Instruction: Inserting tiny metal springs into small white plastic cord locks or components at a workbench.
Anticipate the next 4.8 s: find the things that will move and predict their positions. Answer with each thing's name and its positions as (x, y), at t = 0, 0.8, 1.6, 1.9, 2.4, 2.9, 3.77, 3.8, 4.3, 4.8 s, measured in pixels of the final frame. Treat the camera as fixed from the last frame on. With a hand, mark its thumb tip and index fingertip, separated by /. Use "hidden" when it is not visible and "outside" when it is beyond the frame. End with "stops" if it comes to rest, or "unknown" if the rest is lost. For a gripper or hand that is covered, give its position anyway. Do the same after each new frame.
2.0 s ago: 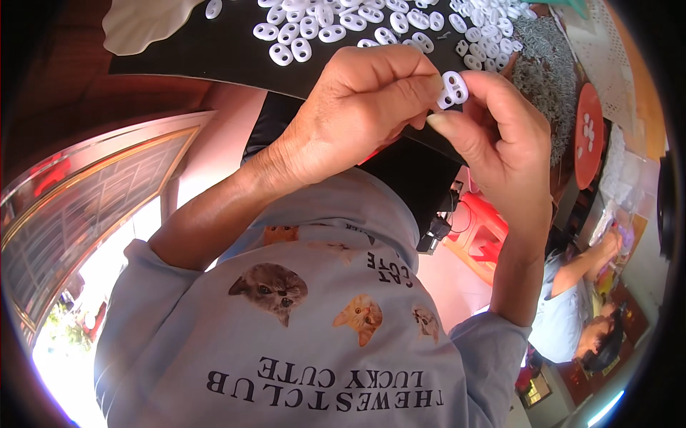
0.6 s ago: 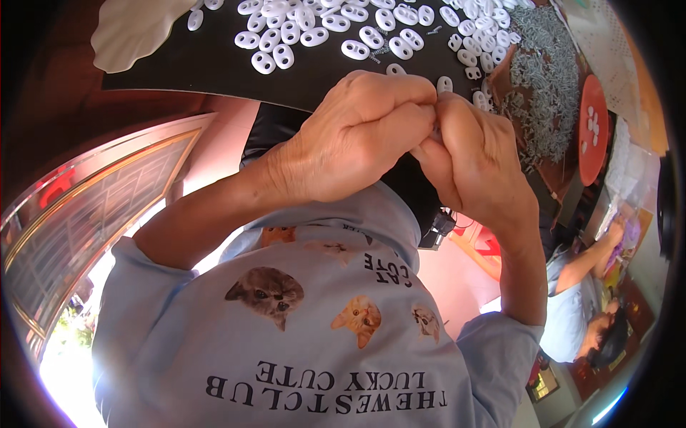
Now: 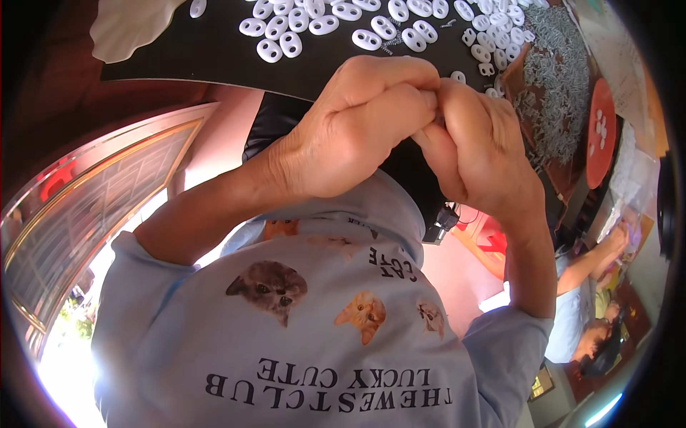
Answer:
white cord lock plunger: hidden hidden hidden hidden (462, 4) hidden hidden hidden (432, 138) (366, 119)
left hand: (420, 98)/(428, 126) (446, 121)/(407, 135) (445, 129)/(411, 136) (449, 132)/(417, 136) (447, 101)/(434, 108) (448, 147)/(440, 143) (407, 167)/(396, 170) (411, 165)/(398, 169) (422, 153)/(419, 151) (347, 122)/(352, 131)
right hand: (412, 126)/(433, 103) (610, 136)/(599, 141) (461, 19)/(460, 2) (451, 16)/(462, 7) (469, 11)/(479, 12) (482, 30)/(482, 22) (455, 88)/(464, 92) (456, 87)/(466, 90) (443, 146)/(457, 146) (406, 60)/(413, 52)

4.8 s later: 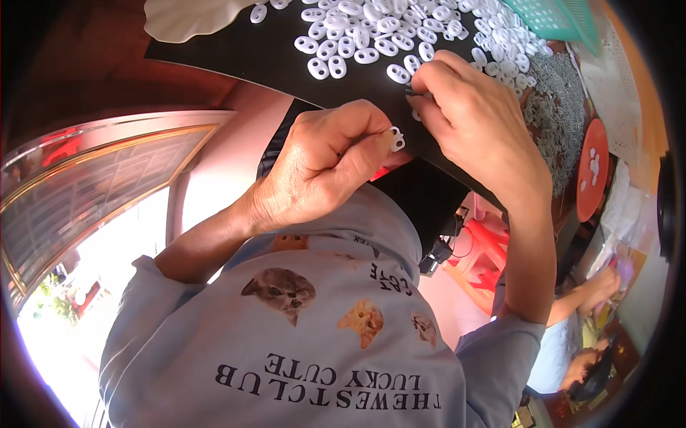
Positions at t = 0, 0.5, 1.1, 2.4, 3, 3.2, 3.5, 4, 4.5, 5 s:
white cord lock plunger: (396, 139) (427, 109) (474, 126) (480, 144) (475, 147) (474, 142) (473, 132) (472, 124) (467, 118) (468, 128)
tiny metal spring: hidden hidden (477, 125) hidden hidden (486, 141) (487, 130) (484, 123) (479, 114) (479, 126)
white oval cord lock housing: hidden hidden (473, 67) (473, 67) (473, 67) (473, 67) (473, 67) (468, 39) (502, 86) (491, 126)
left hand: (381, 139)/(382, 148) (411, 109)/(424, 122) (460, 116)/(460, 137) (472, 145)/(471, 154) (465, 146)/(460, 151) (469, 144)/(464, 149) (464, 135)/(458, 139) (464, 122)/(459, 134) (456, 111)/(457, 125) (458, 119)/(459, 134)
right hand: (431, 96)/(437, 90) (473, 114)/(485, 112) (485, 143)/(487, 127) (491, 127)/(494, 134) (484, 129)/(492, 148) (499, 118)/(501, 127) (491, 63)/(503, 62) (472, 42)/(491, 42) (506, 77)/(513, 90) (497, 117)/(503, 131)

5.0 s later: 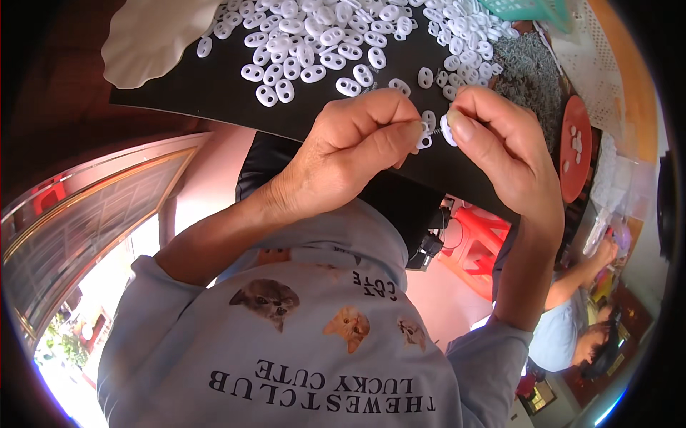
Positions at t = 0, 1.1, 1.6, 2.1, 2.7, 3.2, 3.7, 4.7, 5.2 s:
white cord lock plunger: (423, 136) (424, 138) (424, 154) (421, 169) hidden hidden hidden hidden hidden
white oval cord lock housing: (448, 129) (437, 131) (436, 144) (432, 161) (429, 165) (426, 165) (442, 159) (471, 150) hidden
left hand: (411, 128)/(414, 143) (411, 115)/(419, 136) (426, 128)/(421, 149) (423, 144)/(418, 162) (413, 150)/(404, 165) (408, 149)/(406, 168) (405, 149)/(405, 173) (413, 147)/(397, 171) (418, 152)/(402, 173)
right hand: (453, 120)/(463, 132) (421, 144)/(438, 118) (404, 163)/(441, 122) (399, 179)/(436, 141) (403, 175)/(425, 142) (401, 172)/(415, 135) (402, 162)/(406, 133) (480, 155)/(488, 160) (538, 118)/(540, 107)

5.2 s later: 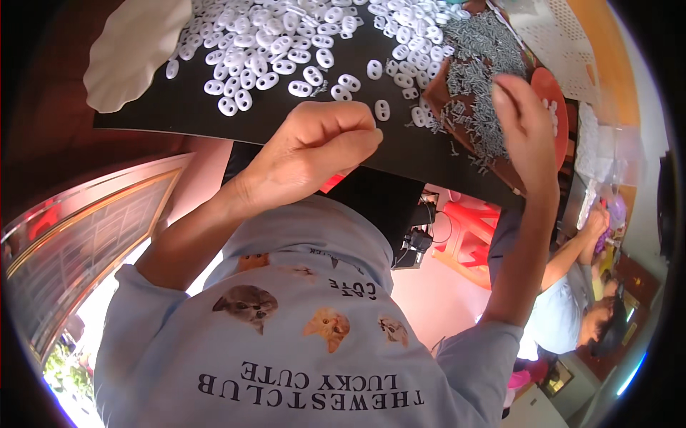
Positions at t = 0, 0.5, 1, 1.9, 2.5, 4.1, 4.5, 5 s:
white cord lock plunger: hidden (385, 44) (377, 31) (394, 146) hidden (418, 160) (440, 134) (454, 125)
left hand: (369, 137)/(357, 160) (379, 141)/(353, 159) (379, 147)/(359, 157) (397, 116)/(395, 143) (414, 144)/(399, 161) (405, 155)/(406, 170) (428, 127)/(447, 139) (443, 114)/(446, 132)
right hand: (500, 92)/(501, 82) (401, 47)/(405, 36) (396, 37)/(402, 37) (402, 140)/(411, 151) (406, 160)/(411, 172) (477, 99)/(482, 96) (487, 109)/(495, 106) (468, 131)/(467, 120)

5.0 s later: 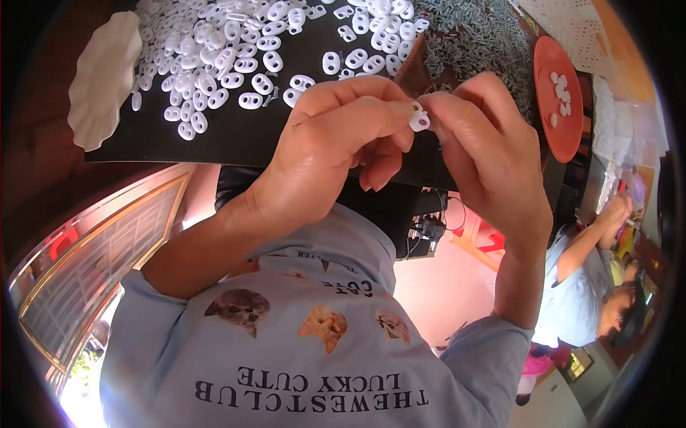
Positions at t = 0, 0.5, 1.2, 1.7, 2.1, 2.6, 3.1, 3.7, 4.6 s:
white cord lock plunger: (418, 118) (420, 158) (408, 171) (408, 176) (408, 179) (396, 189) (315, 141) (316, 129) (309, 123)
tiny metal spring: hidden (434, 152) (422, 163) (421, 169) (421, 173) (379, 153) (328, 131) (327, 119) (319, 112)
left hand: (399, 108)/(410, 128) (404, 158)/(412, 171) (394, 174)/(395, 189) (396, 177)/(395, 192) (394, 180)/(397, 196) (385, 188)/(389, 202) (298, 147)/(318, 160) (304, 136)/(308, 149) (293, 130)/(311, 142)
right hand: (448, 119)/(442, 108) (444, 143)/(445, 141) (432, 154)/(434, 157) (418, 154)/(433, 159) (423, 169)/(432, 169) (405, 174)/(418, 184) (347, 54)/(351, 49) (339, 7)/outside (321, 36)/(348, 30)

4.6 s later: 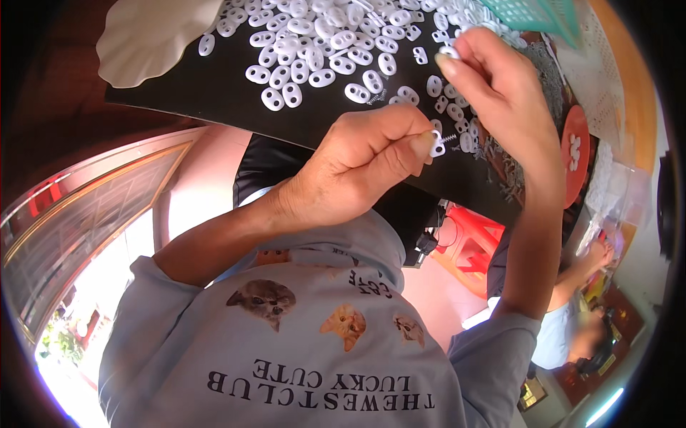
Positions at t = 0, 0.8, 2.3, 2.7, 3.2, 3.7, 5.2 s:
white cord lock plunger: (436, 143) (441, 177) (446, 172) (437, 173) hidden hidden hidden
tiny metal spring: (449, 138) (453, 176) hidden hidden hidden hidden hidden
white oval cord lock housing: (449, 52) (464, 170) (459, 165) (449, 168) (441, 179) (444, 172) hidden
left hand: (425, 145)/(429, 159) (433, 172)/(429, 183) (448, 151)/(441, 173) (445, 152)/(439, 172) (432, 164)/(420, 184) (430, 156)/(435, 171) (450, 177)/(412, 185)
right hand: (444, 64)/(464, 68) (469, 160)/(474, 171) (441, 170)/(458, 142) (421, 168)/(456, 153) (404, 184)/(446, 181) (412, 176)/(446, 170) (433, 55)/(446, 49)

